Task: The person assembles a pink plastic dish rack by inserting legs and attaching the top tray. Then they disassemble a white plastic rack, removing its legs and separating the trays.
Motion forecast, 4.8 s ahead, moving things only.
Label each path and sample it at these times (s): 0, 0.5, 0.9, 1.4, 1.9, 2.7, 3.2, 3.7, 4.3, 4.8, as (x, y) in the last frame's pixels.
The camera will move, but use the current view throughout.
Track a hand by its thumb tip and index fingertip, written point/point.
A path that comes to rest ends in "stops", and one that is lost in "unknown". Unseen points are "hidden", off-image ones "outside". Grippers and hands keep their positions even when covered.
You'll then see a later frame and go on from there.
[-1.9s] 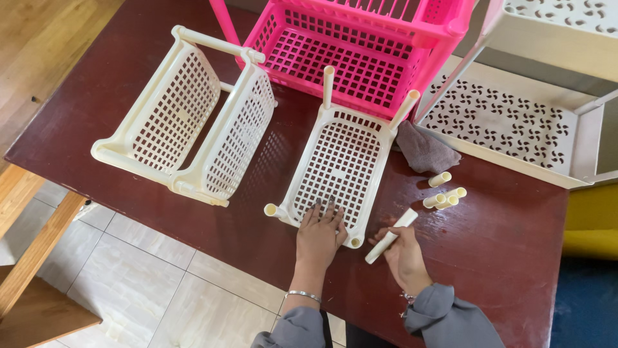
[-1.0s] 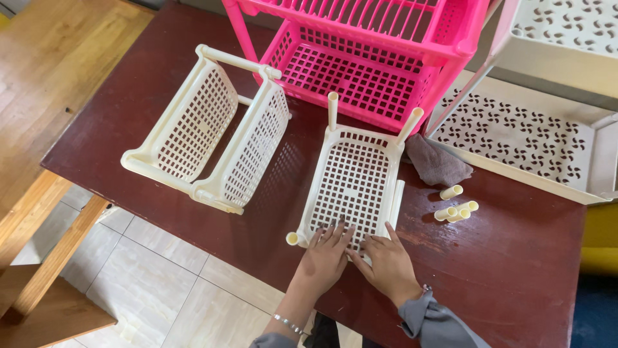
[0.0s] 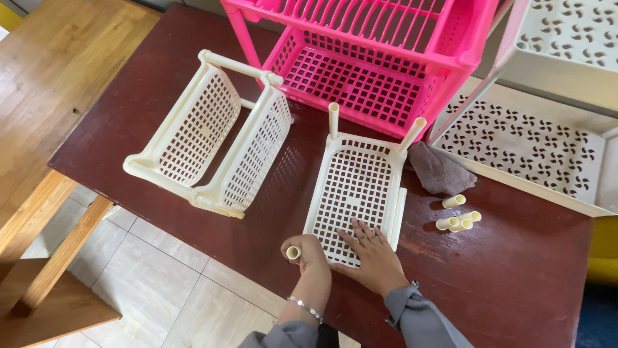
white plastic tube leg: (295, 253) (294, 254) (292, 240) (289, 246) (296, 246) (294, 254) (292, 247) (293, 239) (308, 237) (303, 233)
left hand: (296, 252)/(294, 257) (295, 234)/(298, 234) (294, 238)/(292, 239) (300, 245)/(298, 243) (310, 261)/(314, 252) (306, 265)/(301, 247) (325, 243)/(308, 256) (299, 221)/(314, 237) (330, 240)/(324, 248) (323, 221)/(320, 239)

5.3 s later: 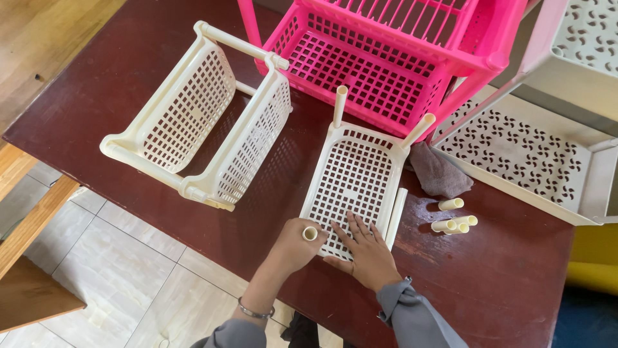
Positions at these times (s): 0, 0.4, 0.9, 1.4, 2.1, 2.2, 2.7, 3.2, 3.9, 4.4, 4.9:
white perforated plastic tray: (351, 193) (353, 192) (350, 190) (345, 197) (312, 222) (306, 228) (283, 231) (282, 236) (285, 233) (288, 231) (290, 231)
white plastic tube leg: (310, 234) (275, 234) (329, 231) (387, 223) (420, 243) (416, 232) stops
white plastic tube leg: (418, 130) (418, 130) (418, 130) (418, 130) (418, 130) (418, 130) (379, 226) (383, 238) (388, 243) (377, 243) (376, 242)
left hand: (325, 233)/(317, 244) (287, 206)/(298, 228) (329, 203)/(332, 203) (353, 247)/(339, 213) (291, 267)/(298, 236) (285, 272)/(292, 238) (309, 236)/(295, 206) (341, 241)/(316, 205) (342, 239)/(320, 202) (344, 241)/(322, 203) (345, 243)/(326, 203)
right hand: (327, 260)/(333, 222) (327, 259)/(334, 221) (334, 256)/(339, 220) (375, 236)/(391, 223) (385, 235)/(416, 222) (379, 237)/(419, 219) (370, 223)/(372, 215) (366, 221)/(369, 242) (368, 220)/(367, 244) (364, 223)/(356, 237) (346, 243)/(369, 257)

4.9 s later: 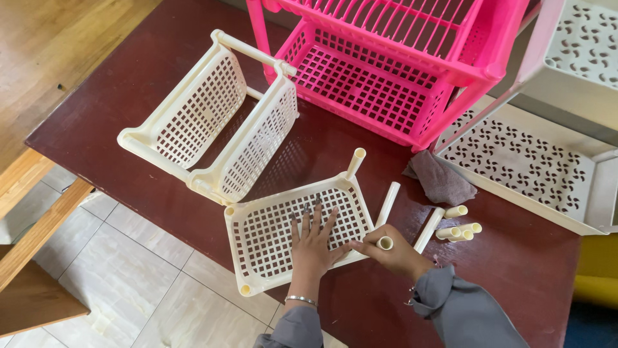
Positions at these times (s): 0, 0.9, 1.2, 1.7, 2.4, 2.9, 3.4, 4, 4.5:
white perforated plastic tray: (299, 235) (302, 231) (303, 231) (304, 230) (303, 231) (304, 233) (304, 234) (309, 242) (315, 240)
white plastic tube leg: (385, 244) (388, 250) (408, 253) (394, 245) (403, 257) (415, 219) (398, 221) (425, 216) (425, 216)
left hand: (353, 247)/(335, 208) (356, 248)/(339, 208) (357, 246)/(338, 207) (358, 246)/(340, 208) (356, 250)/(340, 210) (355, 250)/(339, 212) (355, 251)/(339, 213) (360, 259)/(344, 219) (362, 270)/(351, 224)
right hand: (355, 246)/(377, 261) (356, 247)/(375, 263) (403, 229)/(387, 248) (364, 249)/(380, 263) (371, 249)/(379, 267) (408, 214)/(417, 203) (381, 208)/(409, 199) (353, 183)/(366, 174) (371, 171)/(378, 195)

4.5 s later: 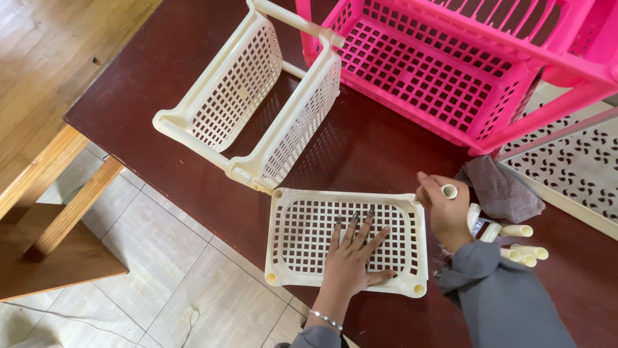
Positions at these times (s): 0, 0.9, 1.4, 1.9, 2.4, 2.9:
white plastic tube leg: (446, 192) (460, 184) (447, 200) (431, 219) (460, 192) (454, 190)
right hand: (422, 173)/(426, 202) (452, 155)/(440, 187) (430, 174)/(423, 201) (404, 202)/(416, 213) (465, 163)/(440, 185) (435, 165)/(433, 196)

